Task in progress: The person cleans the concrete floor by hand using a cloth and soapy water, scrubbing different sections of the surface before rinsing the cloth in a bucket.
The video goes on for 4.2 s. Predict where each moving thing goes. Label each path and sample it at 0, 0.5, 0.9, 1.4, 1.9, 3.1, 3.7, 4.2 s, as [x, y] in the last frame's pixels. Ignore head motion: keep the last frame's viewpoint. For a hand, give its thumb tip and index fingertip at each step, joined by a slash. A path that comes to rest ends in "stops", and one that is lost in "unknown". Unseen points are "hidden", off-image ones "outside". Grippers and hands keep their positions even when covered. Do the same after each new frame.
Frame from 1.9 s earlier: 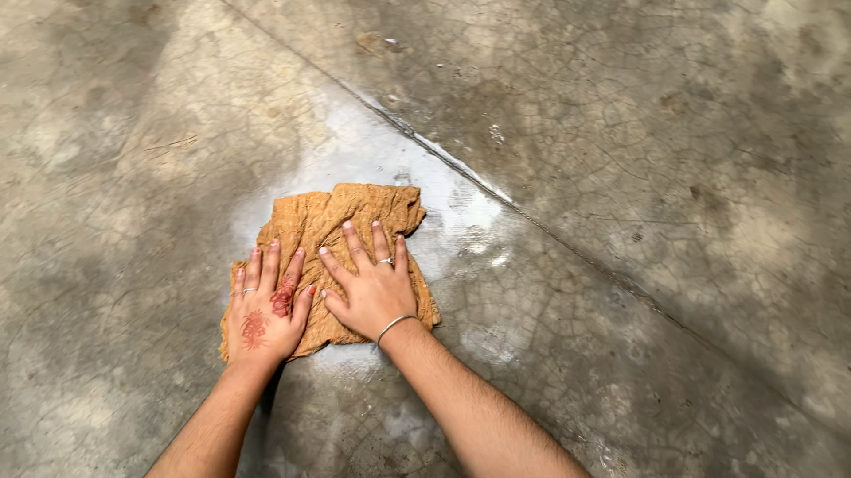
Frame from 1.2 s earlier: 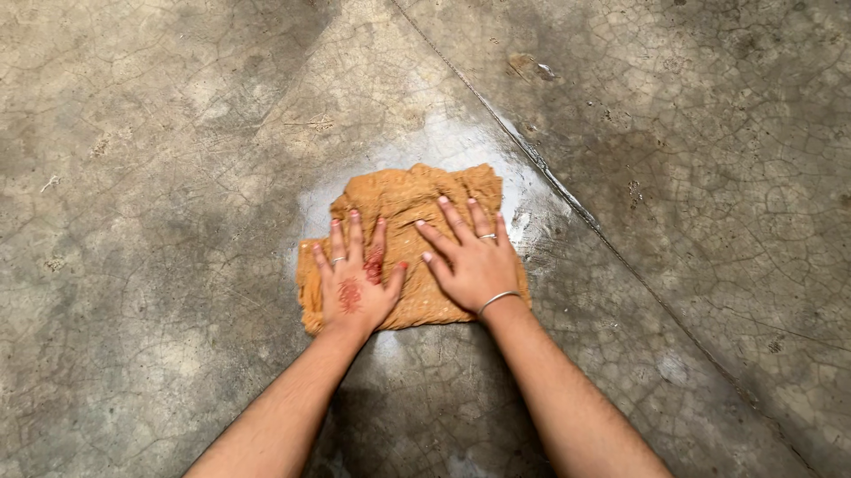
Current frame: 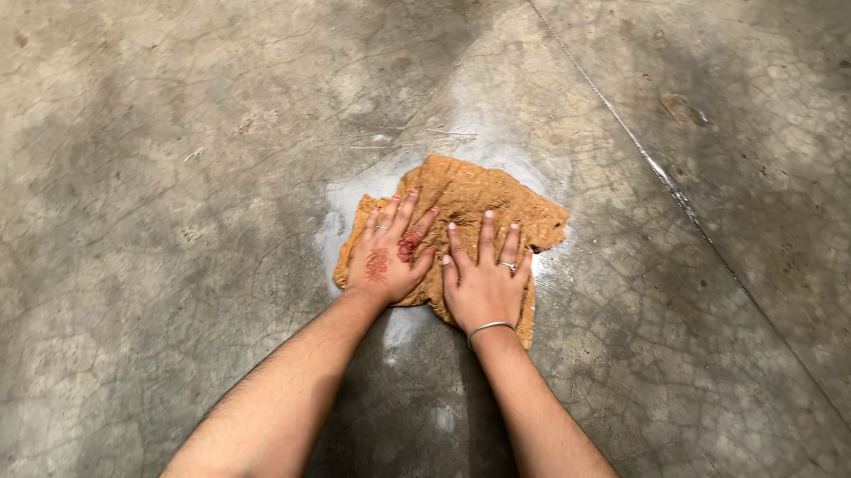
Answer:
orange-brown cleaning cloth: [449, 236] [259, 362] [268, 327] [411, 213] [494, 237] outside outside outside
left hand: [432, 253]/[436, 206] [254, 395]/[219, 357] [264, 354]/[227, 319] [413, 231]/[382, 199] [497, 261]/[469, 226] outside outside outside/[137, 473]
right hand: [447, 260]/[452, 227] [264, 396]/[248, 358] [278, 334]/[260, 306] [431, 217]/[412, 188] [516, 246]/[495, 211] outside outside outside/[180, 459]

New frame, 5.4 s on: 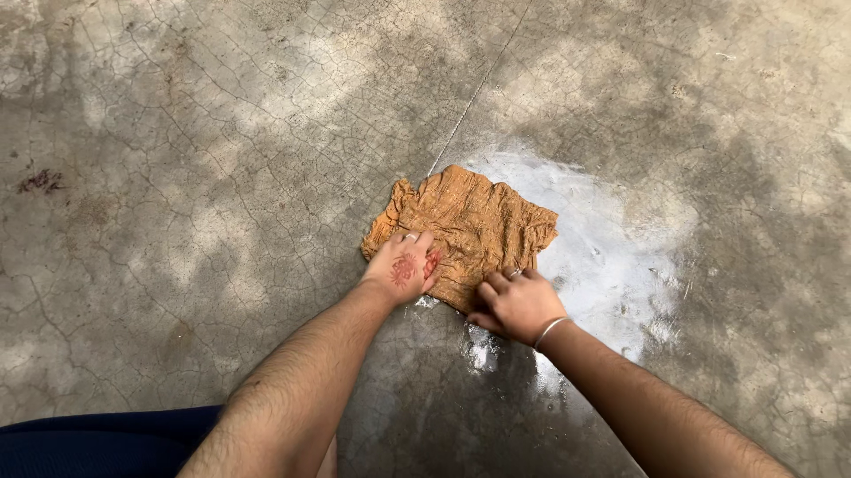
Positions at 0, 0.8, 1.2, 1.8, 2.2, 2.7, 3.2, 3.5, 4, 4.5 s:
orange-brown cleaning cloth: [463, 236] [479, 242] [534, 285] [488, 247] [487, 241] [460, 187] [302, 154] [276, 209] [276, 220] [188, 129]
left hand: [436, 279]/[422, 249] [439, 253]/[435, 265] [451, 258]/[452, 249] [453, 226]/[459, 191] [473, 250]/[471, 214] [441, 196]/[446, 161] [281, 157]/[264, 128] [262, 219]/[238, 190] [258, 225]/[237, 200] [163, 130]/[147, 103]
right hand: [474, 318]/[487, 277] [543, 265]/[533, 272] [592, 264]/[592, 280] [520, 264]/[515, 224] [476, 274]/[496, 238] [453, 212]/[469, 179] [297, 178]/[297, 142] [286, 236]/[271, 203] [286, 254]/[266, 214] [191, 160]/[182, 126]

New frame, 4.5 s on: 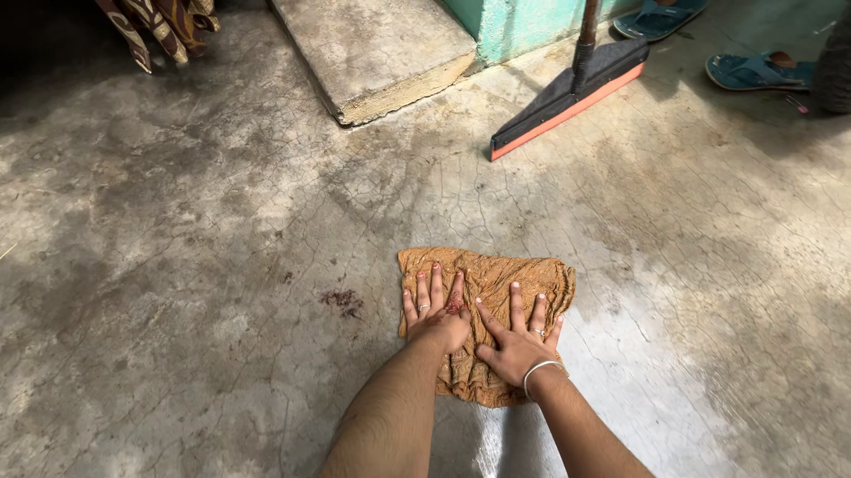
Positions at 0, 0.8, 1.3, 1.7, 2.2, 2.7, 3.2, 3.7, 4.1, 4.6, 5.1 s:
orange-brown cleaning cloth: [484, 316] [405, 186] [389, 165] [404, 173] [418, 298] [386, 342] [314, 222] [116, 278] [122, 338] [343, 342] [316, 313]
left hand: [464, 310]/[458, 270] [398, 188]/[368, 179] [385, 158]/[352, 154] [405, 172]/[374, 158] [405, 310]/[400, 274] [356, 354]/[367, 319] [288, 220]/[292, 192] [95, 284]/[76, 258] [106, 341]/[82, 314] [336, 349]/[318, 308] [292, 324]/[289, 285]
right hand: [474, 352]/[476, 305] [417, 204]/[403, 181] [398, 180]/[381, 151] [409, 187]/[404, 160] [409, 325]/[427, 286] [361, 372]/[387, 339] [301, 244]/[317, 214] [104, 304]/[108, 268] [140, 363]/[136, 322] [353, 378]/[359, 335] [317, 349]/[320, 307]

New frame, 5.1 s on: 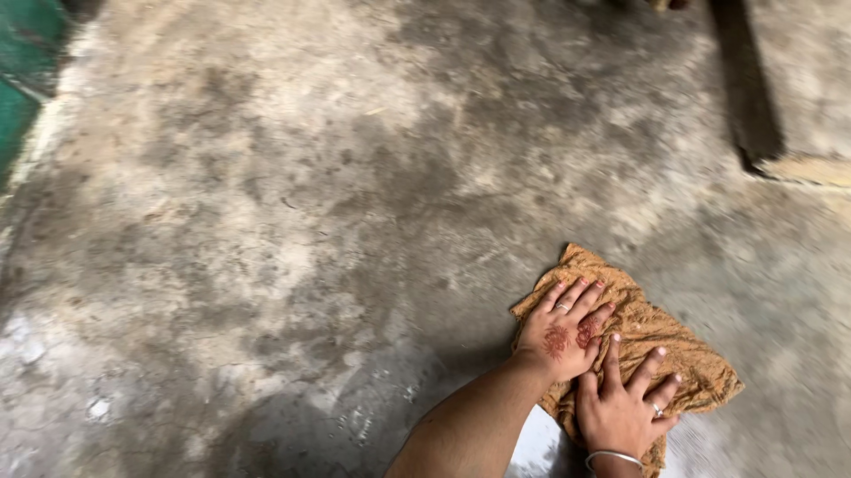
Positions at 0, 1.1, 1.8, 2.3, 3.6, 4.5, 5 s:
orange-brown cleaning cloth: [618, 345] [156, 294] [144, 223] [310, 93] [490, 150] [65, 349] [308, 275]
left hand: [595, 342]/[605, 300] [155, 308]/[123, 278] [146, 228]/[111, 205] [304, 94]/[280, 69] [469, 158]/[471, 121] [72, 372]/[8, 364] [306, 280]/[273, 250]
right hand: [588, 373]/[614, 337] [143, 325]/[129, 291] [148, 231]/[137, 202] [322, 97]/[314, 69] [479, 177]/[491, 149] [73, 377]/[46, 348] [331, 297]/[317, 259]

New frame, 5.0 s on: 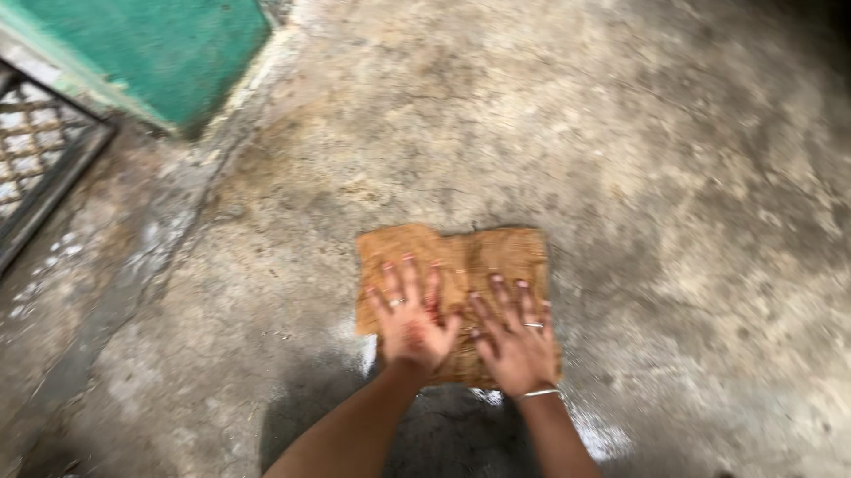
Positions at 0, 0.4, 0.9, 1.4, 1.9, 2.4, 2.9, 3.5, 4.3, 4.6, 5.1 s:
orange-brown cleaning cloth: [460, 303] [518, 307] [531, 337] outside outside outside outside outside [299, 396] [216, 439] outside
left hand: [457, 309]/[433, 263] [522, 319]/[507, 266] [530, 351]/[516, 300] outside outside outside outside outside [278, 403]/[262, 352] [210, 449]/[167, 412] outside
right hand: [474, 334]/[474, 291] [523, 348]/[534, 303] [543, 376]/[544, 334] outside outside outside outside outside [281, 423]/[298, 376] outside/[199, 443] outside

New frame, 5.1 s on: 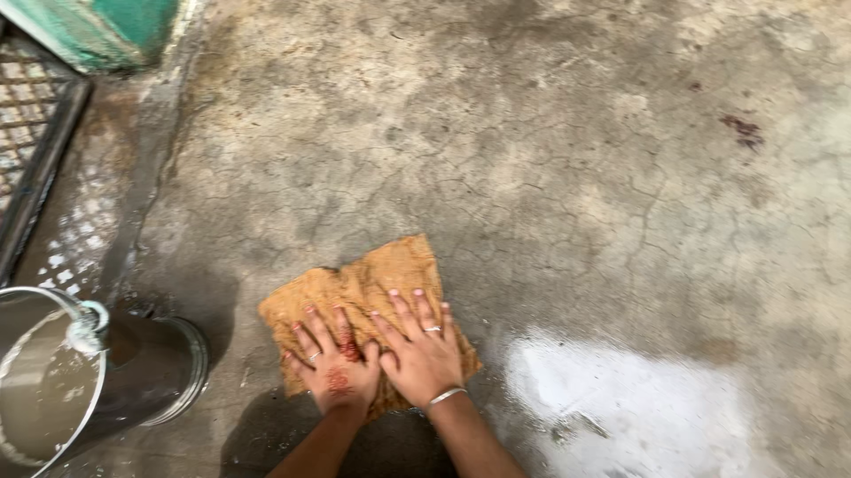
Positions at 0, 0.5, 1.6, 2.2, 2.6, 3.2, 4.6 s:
orange-brown cleaning cloth: [370, 324] [574, 303] [560, 232] [573, 312] outside outside outside
left hand: [371, 341]/[336, 303] [573, 313]/[554, 262] [557, 222]/[558, 190] [565, 311]/[560, 266] outside/[809, 461] outside outside
right hand: [387, 350]/[376, 312] [577, 324]/[589, 284] [546, 258]/[571, 232] [586, 358]/[600, 318] outside outside outside

